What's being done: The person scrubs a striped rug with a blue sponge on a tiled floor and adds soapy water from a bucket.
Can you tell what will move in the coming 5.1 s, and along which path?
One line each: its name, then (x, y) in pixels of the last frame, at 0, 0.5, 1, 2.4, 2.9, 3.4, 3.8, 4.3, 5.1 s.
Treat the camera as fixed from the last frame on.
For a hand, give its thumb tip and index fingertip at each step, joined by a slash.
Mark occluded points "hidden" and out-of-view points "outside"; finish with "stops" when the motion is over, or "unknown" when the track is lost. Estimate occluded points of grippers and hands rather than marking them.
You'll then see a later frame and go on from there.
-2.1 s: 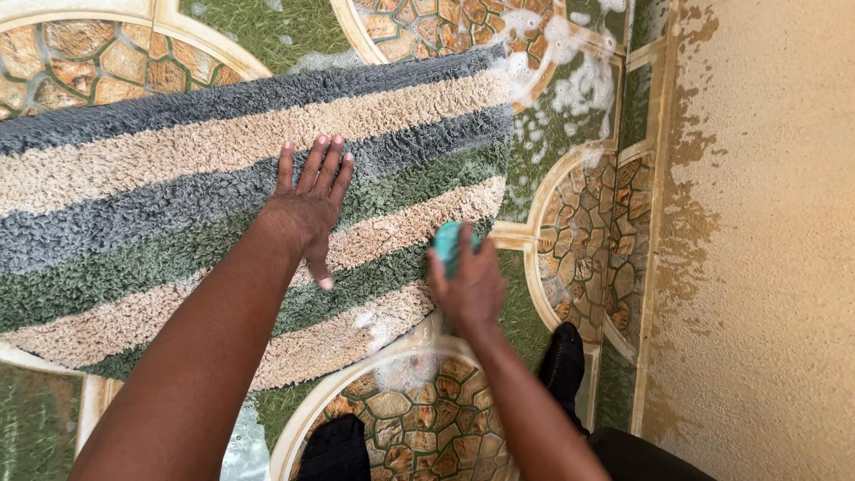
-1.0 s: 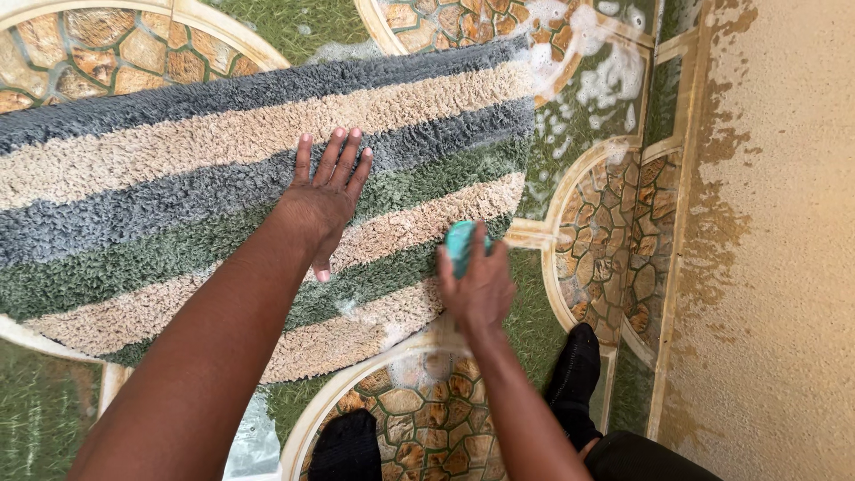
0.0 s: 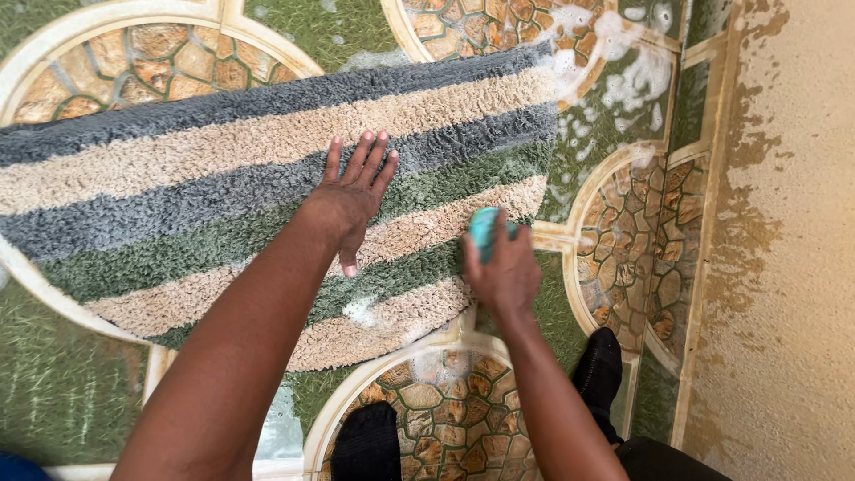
turquoise scrubbing sponge: (486, 231) (432, 254) (394, 247) (423, 224) (483, 194) (508, 187) (402, 198) (347, 220) (527, 162)
left hand: (344, 277)/(393, 156) (345, 280)/(392, 156) (377, 309)/(306, 241) (382, 304)/(304, 243) (378, 299)/(303, 243) (381, 304)/(303, 243) (378, 304)/(299, 246) stops
right hand: (468, 239)/(506, 207) (417, 269)/(448, 224) (383, 266)/(408, 213) (405, 235)/(442, 199) (460, 200)/(504, 175) (474, 191)/(516, 163) (392, 219)/(419, 167) (345, 233)/(371, 180) (496, 166)/(537, 138)

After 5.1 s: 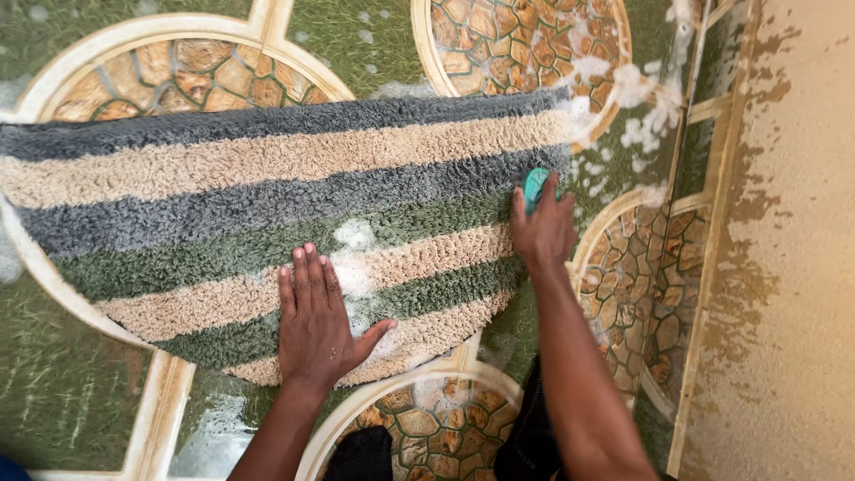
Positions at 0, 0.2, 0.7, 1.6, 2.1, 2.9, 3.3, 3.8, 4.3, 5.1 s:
turquoise scrubbing sponge: (538, 190) (391, 222) (444, 207) (510, 240) (491, 254) (402, 333) (489, 305) (501, 296) (478, 301) (413, 322)
left hand: (387, 319)/(320, 256) (389, 324)/(324, 257) (386, 321)/(320, 260) (384, 322)/(318, 252) (390, 324)/(312, 249) (383, 390)/(344, 263) (369, 403)/(345, 267) stops
right hand: (509, 191)/(549, 168) (377, 241)/(415, 198) (424, 213)/(469, 189) (489, 242)/(527, 217) (470, 258)/(504, 227) (388, 352)/(418, 305) (466, 312)/(501, 279) (480, 296)/(514, 266) (462, 312)/(491, 271) (400, 341)/(432, 293)

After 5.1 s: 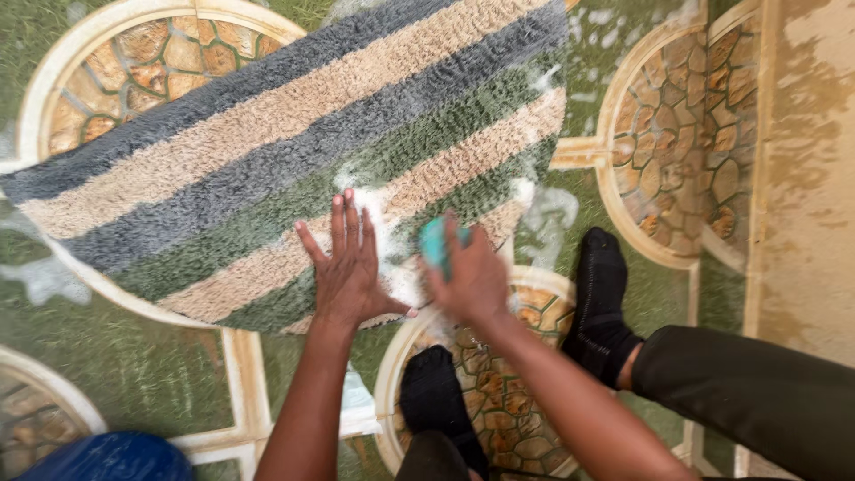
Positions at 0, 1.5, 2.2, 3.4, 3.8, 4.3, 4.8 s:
turquoise scrubbing sponge: (440, 244) (484, 72) (434, 68) (391, 82) (455, 44) (417, 26) (336, 76)
left hand: (412, 323)/(358, 210) (335, 228)/(296, 191) (307, 164)/(264, 141) (313, 164)/(273, 137) (304, 168)/(272, 133) (303, 169)/(270, 132) (310, 172)/(272, 134)
right hand: (431, 265)/(452, 213) (455, 89)/(490, 36) (415, 86)/(453, 34) (372, 101)/(408, 49) (424, 60)/(460, 7) (405, 48)/outside (329, 100)/(345, 40)

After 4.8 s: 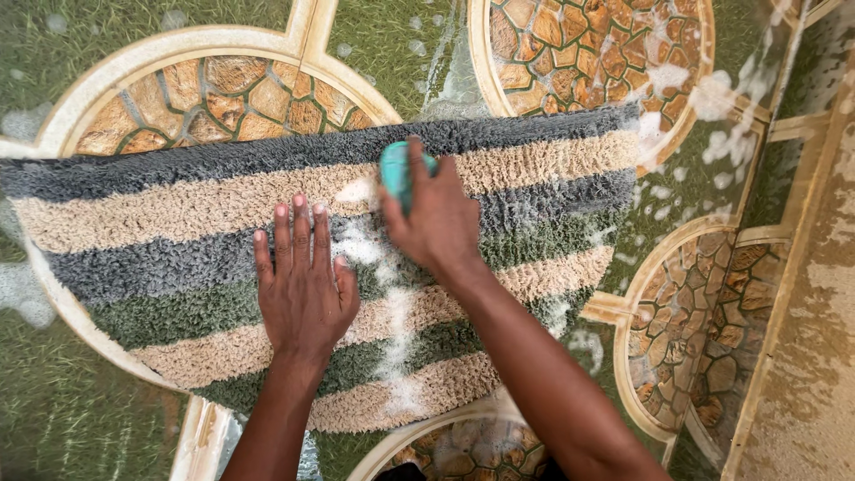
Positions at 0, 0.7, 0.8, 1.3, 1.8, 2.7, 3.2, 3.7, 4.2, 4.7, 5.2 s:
turquoise scrubbing sponge: (401, 172) (479, 149) (550, 144) (522, 162) (443, 181) (503, 114) (563, 113) (560, 125) (491, 130) (417, 163) (457, 162)
left hand: (340, 259)/(314, 206) (343, 260)/(317, 209) (346, 259)/(318, 208) (344, 259)/(318, 208) (348, 259)/(323, 210) (349, 265)/(323, 217) (351, 265)/(327, 218) (348, 264)/(326, 219) (349, 262)/(327, 219) (347, 260)/(324, 220) (344, 261)/(319, 223)
right hand: (386, 194)/(422, 143) (456, 161)/(504, 120) (513, 145)/(562, 112) (501, 171)/(545, 131) (429, 198)/(460, 148) (477, 112)/(532, 85) (523, 118)/(573, 90) (535, 130)/(583, 100) (472, 145)/(510, 95) (411, 178)/(443, 121) (439, 183)/(476, 130)

